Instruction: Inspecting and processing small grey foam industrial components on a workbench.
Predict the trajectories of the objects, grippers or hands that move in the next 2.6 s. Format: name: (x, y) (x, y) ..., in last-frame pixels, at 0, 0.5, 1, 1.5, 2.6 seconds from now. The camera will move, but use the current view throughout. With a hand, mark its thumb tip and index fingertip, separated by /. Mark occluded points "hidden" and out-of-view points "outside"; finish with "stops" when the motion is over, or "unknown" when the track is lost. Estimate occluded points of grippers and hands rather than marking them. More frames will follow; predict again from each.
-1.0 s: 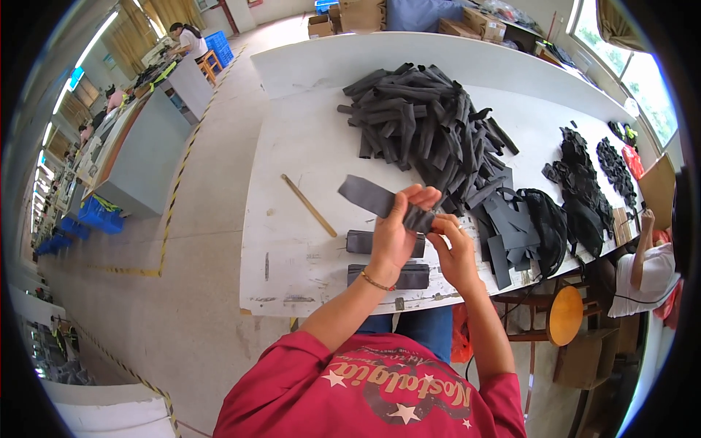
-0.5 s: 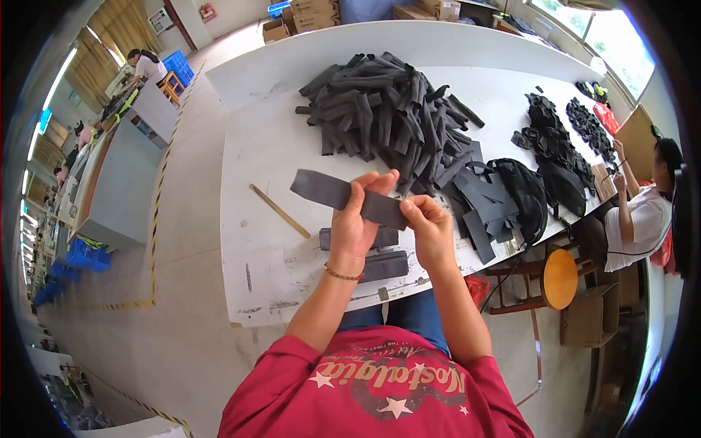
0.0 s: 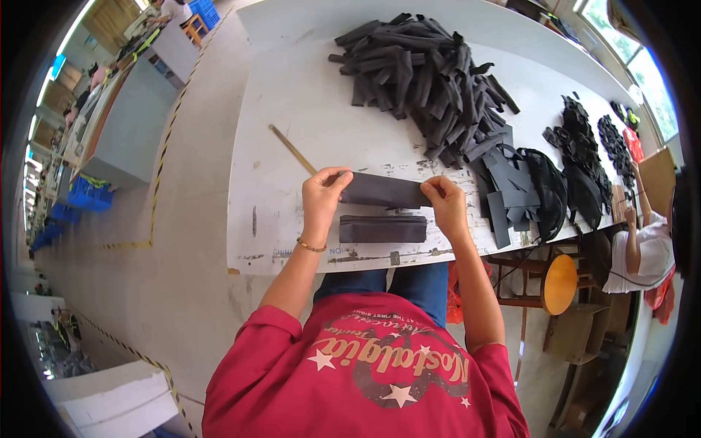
left hand: (351, 172)/(350, 169) (357, 181)/(353, 169) (375, 198)/(381, 186) (374, 196)/(379, 179) (379, 145)/(376, 128)
right hand: (424, 186)/(426, 188) (411, 186)/(417, 186) (391, 203)/(404, 174) (370, 220)/(386, 185) (470, 212)/(481, 199)

